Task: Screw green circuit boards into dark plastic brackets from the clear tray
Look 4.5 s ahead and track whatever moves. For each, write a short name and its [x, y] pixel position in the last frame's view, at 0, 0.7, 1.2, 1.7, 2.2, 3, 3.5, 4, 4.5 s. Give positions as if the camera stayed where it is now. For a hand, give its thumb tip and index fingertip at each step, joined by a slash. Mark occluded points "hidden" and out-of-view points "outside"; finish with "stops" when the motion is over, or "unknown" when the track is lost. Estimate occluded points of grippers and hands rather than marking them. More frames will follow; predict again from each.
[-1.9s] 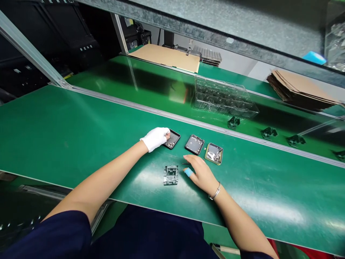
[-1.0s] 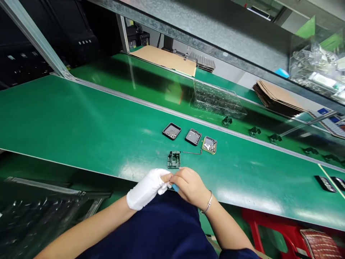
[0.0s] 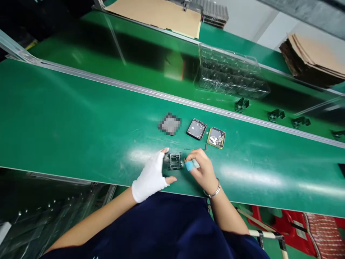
dark plastic bracket with green circuit board: [174, 161] [178, 168] [178, 166] [178, 166] [177, 164] [178, 166] [176, 168] [178, 164] [180, 162]
left hand: [176, 175]/[168, 151] [180, 173]/[181, 159] [179, 165]/[184, 159] [179, 168]/[180, 158] [177, 162]/[177, 161] [179, 173]/[179, 153] [179, 172]/[180, 164] [180, 170]/[179, 156] [175, 152]/[174, 146]
right hand: [187, 163]/[185, 164] [186, 166]/[184, 166] [187, 166]/[184, 166] [186, 164]/[181, 160] [187, 167]/[178, 159] [188, 165]/[182, 160] [185, 165]/[179, 164] [199, 141]/[195, 140] [197, 128]/[193, 128]

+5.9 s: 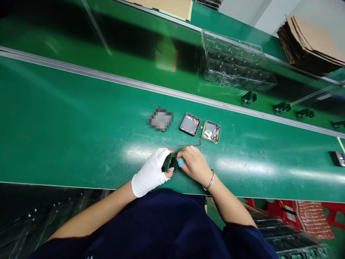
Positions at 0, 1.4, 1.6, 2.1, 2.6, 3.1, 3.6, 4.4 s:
dark plastic bracket with green circuit board: [170, 163] [173, 158] [172, 156] [168, 155] [168, 155] [170, 155] [170, 158] [175, 159]
L-shaped hex key: [191, 145] [186, 146] [184, 148] [181, 149] [182, 149] [194, 143] stops
left hand: [171, 166]/[173, 153] [173, 172]/[171, 148] [167, 163]/[168, 147] [164, 161]/[167, 146] [165, 162]/[167, 146] [169, 166]/[166, 146] [168, 164]/[169, 148] [170, 155]/[170, 142]
right hand: [185, 161]/[177, 160] [191, 149]/[185, 146] [191, 149]/[185, 147] [186, 155]/[178, 153] [187, 158]/[179, 157] [182, 151]/[182, 152] [210, 136]/[205, 134] [218, 135]/[211, 132]

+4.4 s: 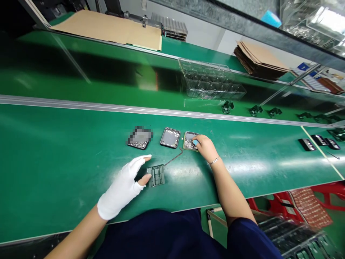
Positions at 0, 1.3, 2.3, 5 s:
left hand: [150, 172]/[150, 158] [154, 173]/[158, 165] [133, 160]/[133, 155] unknown
right hand: [199, 143]/[192, 140] [159, 169]/[158, 170] [157, 193]/[156, 169] unknown

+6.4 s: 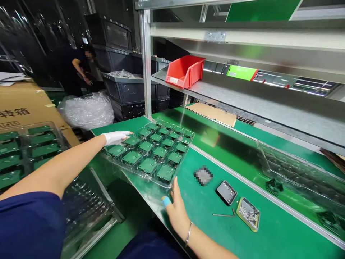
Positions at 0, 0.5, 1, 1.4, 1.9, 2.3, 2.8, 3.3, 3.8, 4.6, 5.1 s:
dark plastic bracket with green circuit board: [165, 173] [144, 166] [154, 168] [205, 219] [197, 211] [197, 211] [197, 211] [197, 211] [197, 211] [200, 220] [202, 219]
clear plastic tray of green parts: [151, 150] [149, 142] stops
left hand: [134, 136]/[134, 135] [139, 168]/[149, 164] [151, 174]/[155, 158] [205, 212]/[211, 220] unknown
right hand: [164, 198]/[175, 178] [155, 207]/[158, 183] [203, 219]/[199, 200] [205, 232]/[212, 199] [198, 222]/[204, 197] [207, 218]/[209, 196] [211, 215]/[211, 197] [207, 233]/[200, 225] [216, 217]/[214, 219] [210, 220]/[208, 219] [211, 219]/[209, 218]

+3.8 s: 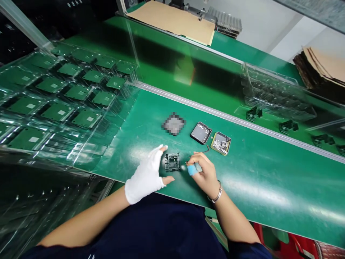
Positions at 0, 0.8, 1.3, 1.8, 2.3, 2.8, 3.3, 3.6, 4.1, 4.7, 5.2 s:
dark plastic bracket with green circuit board: [172, 162] [175, 171] [176, 171] [176, 170] [175, 166] [174, 167] [173, 168] [174, 169] [172, 165] [175, 164] [175, 164]
left hand: [172, 174]/[167, 153] [178, 174]/[179, 161] [178, 173]/[182, 161] [177, 165]/[182, 160] [179, 168]/[179, 158] [173, 163]/[175, 162] [178, 173]/[178, 160] [177, 171]/[178, 160] [175, 169]/[174, 154] [169, 157]/[170, 148] [168, 154]/[169, 147]
right hand: [189, 166]/[187, 168] [184, 169]/[182, 169] [186, 167]/[183, 168] [185, 169]/[180, 168] [186, 167]/[179, 161] [184, 171]/[176, 165] [186, 168]/[178, 164] [188, 170]/[178, 164] [198, 152]/[196, 146] [208, 131]/[207, 132] [207, 136]/[205, 135]

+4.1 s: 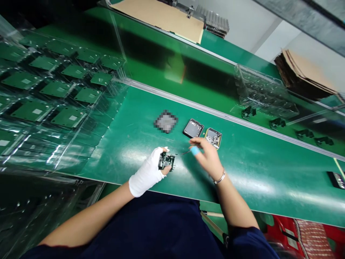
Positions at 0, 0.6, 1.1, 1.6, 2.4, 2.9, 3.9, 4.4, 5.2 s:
left hand: [169, 165]/[168, 151] [162, 154]/[163, 144] [161, 150]/[162, 144] [171, 148]/[174, 145] [148, 136]/[150, 136] [166, 154]/[165, 160] [173, 164]/[175, 152] [169, 166]/[175, 153] [169, 164]/[173, 155]
right hand: [192, 147]/[189, 142] [200, 126]/[199, 128] [200, 131]/[198, 131] [190, 140]/[191, 140] [187, 146]/[184, 147] [179, 161]/[177, 159] [181, 160]/[177, 161] stops

